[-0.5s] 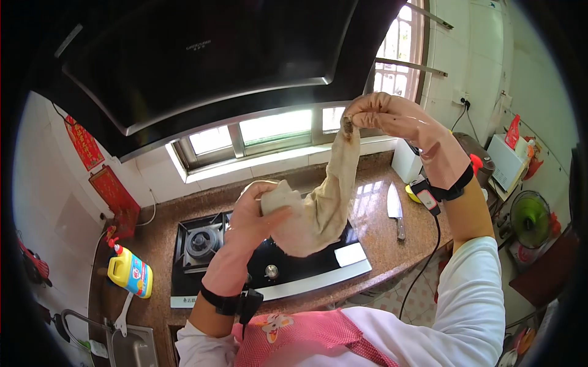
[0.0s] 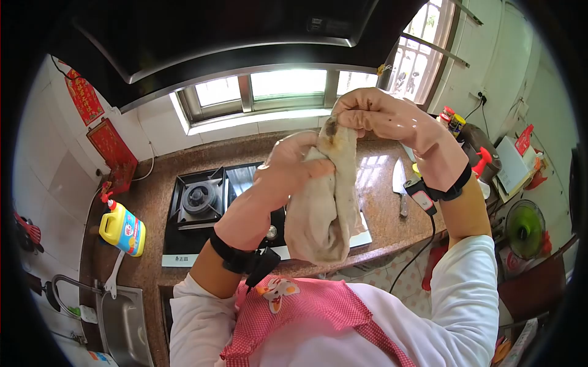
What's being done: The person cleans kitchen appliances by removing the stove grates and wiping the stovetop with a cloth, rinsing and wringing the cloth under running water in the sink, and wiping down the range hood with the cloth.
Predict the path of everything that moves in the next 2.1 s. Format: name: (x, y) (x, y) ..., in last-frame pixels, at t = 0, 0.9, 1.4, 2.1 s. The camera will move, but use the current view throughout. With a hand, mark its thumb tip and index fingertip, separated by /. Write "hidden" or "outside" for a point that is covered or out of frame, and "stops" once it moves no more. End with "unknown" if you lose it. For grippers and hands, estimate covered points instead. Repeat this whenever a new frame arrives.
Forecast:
stained beige cleaning cloth: (322, 197) (310, 167) (320, 155) (331, 151)
left hand: (332, 170)/(333, 145) (308, 145)/(308, 122) (289, 142)/(294, 113) (286, 121)/(284, 107)
right hand: (339, 122)/(338, 129) (357, 159)/(363, 127) (353, 137)/(357, 125) (373, 120)/(372, 120)

